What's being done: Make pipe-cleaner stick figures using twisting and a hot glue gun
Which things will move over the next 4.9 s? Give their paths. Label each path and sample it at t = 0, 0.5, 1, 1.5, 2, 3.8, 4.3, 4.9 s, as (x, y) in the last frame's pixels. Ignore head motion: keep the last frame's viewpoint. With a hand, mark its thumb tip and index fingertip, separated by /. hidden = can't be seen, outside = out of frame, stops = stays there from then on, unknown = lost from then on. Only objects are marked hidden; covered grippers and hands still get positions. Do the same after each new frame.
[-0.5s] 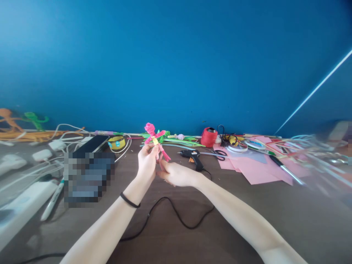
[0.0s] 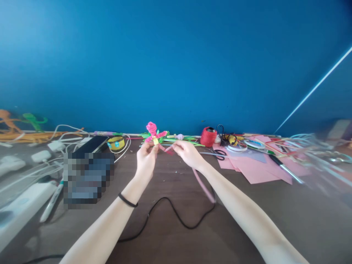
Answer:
pink pipe-cleaner figure with yellow torso: (156, 140) (159, 140) (158, 140) (157, 140) (157, 140) (163, 151) stops
light pink pipe cleaner: (198, 177) (199, 184) (161, 160) (171, 148) (168, 159) (198, 183) (201, 190) (205, 202)
right hand: (173, 145)/(169, 151) (169, 151)/(170, 160) (159, 166)/(160, 171) (172, 147)/(170, 153) (167, 153)/(167, 163) (173, 162)/(176, 167) (176, 166)/(180, 170) (174, 173)/(174, 175)

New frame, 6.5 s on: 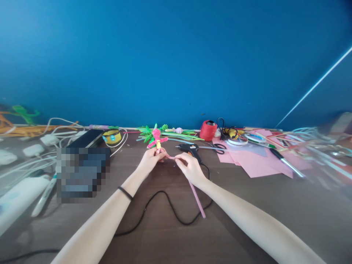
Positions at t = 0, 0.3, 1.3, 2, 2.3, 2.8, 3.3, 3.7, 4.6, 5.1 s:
pink pipe-cleaner figure with yellow torso: (158, 144) (162, 145) (160, 144) (159, 145) (162, 146) (158, 145) (161, 146) (164, 147) (160, 146) (165, 148)
light pink pipe cleaner: (192, 187) (196, 188) (200, 193) (201, 194) (199, 191) (196, 185) (197, 192) (196, 187) (177, 157) (175, 162)
right hand: (177, 160)/(173, 162) (178, 158)/(173, 160) (178, 159)/(174, 162) (173, 167)/(171, 169) (175, 162)/(172, 166) (176, 158)/(175, 166) (173, 169)/(172, 171) (175, 167)/(174, 171) (175, 161)/(173, 168) (176, 163)/(174, 165)

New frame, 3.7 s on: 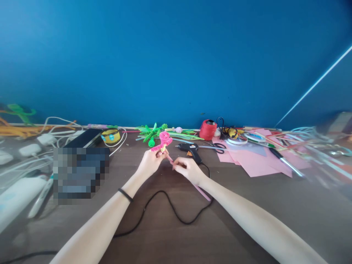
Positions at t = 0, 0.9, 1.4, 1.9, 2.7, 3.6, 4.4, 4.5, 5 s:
light pink pipe cleaner: (196, 187) (177, 156) (175, 161) (177, 161) (174, 162) (177, 161) (178, 162) (178, 162) (174, 160)
left hand: (167, 155)/(168, 157) (173, 152)/(170, 153) (168, 153)/(169, 156) (173, 157)/(170, 158) (168, 155)/(171, 158) (175, 154)/(171, 156) (177, 158)/(173, 159) (177, 157)/(173, 158) (171, 154)/(172, 157)
right hand: (174, 167)/(173, 171) (174, 160)/(173, 168) (175, 163)/(173, 165) (176, 160)/(179, 161) (175, 166)/(173, 167) (173, 168)/(172, 165) (179, 157)/(177, 163) (179, 157)/(178, 164) (173, 169)/(172, 168)

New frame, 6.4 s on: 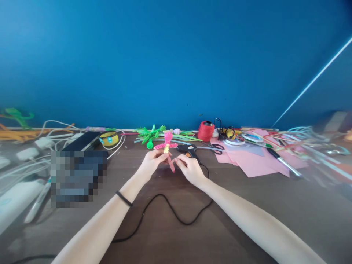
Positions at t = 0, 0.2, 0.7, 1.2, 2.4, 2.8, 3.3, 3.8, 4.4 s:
right hand: (176, 160)/(175, 165) (175, 160)/(176, 168) (169, 174)/(168, 167) (169, 175)/(169, 170) (176, 158)/(176, 165) (176, 161)/(174, 165) (171, 170)/(169, 169) (179, 156)/(179, 158) (172, 162)/(173, 171)

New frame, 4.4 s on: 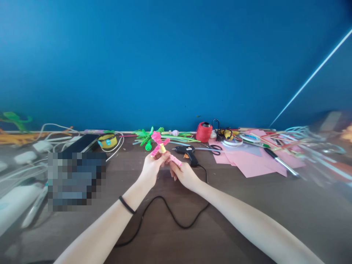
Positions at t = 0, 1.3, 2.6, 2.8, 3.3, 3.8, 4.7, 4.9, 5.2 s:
pink pipe-cleaner figure with yellow torso: (162, 148) (164, 150) (168, 153) (170, 154) (168, 152) (166, 152) (169, 152) stops
right hand: (171, 164)/(171, 173) (175, 160)/(171, 159) (174, 163)/(173, 170) (178, 158)/(178, 168) (177, 157)/(177, 164) (173, 159)/(172, 159) (174, 164)/(171, 164) stops

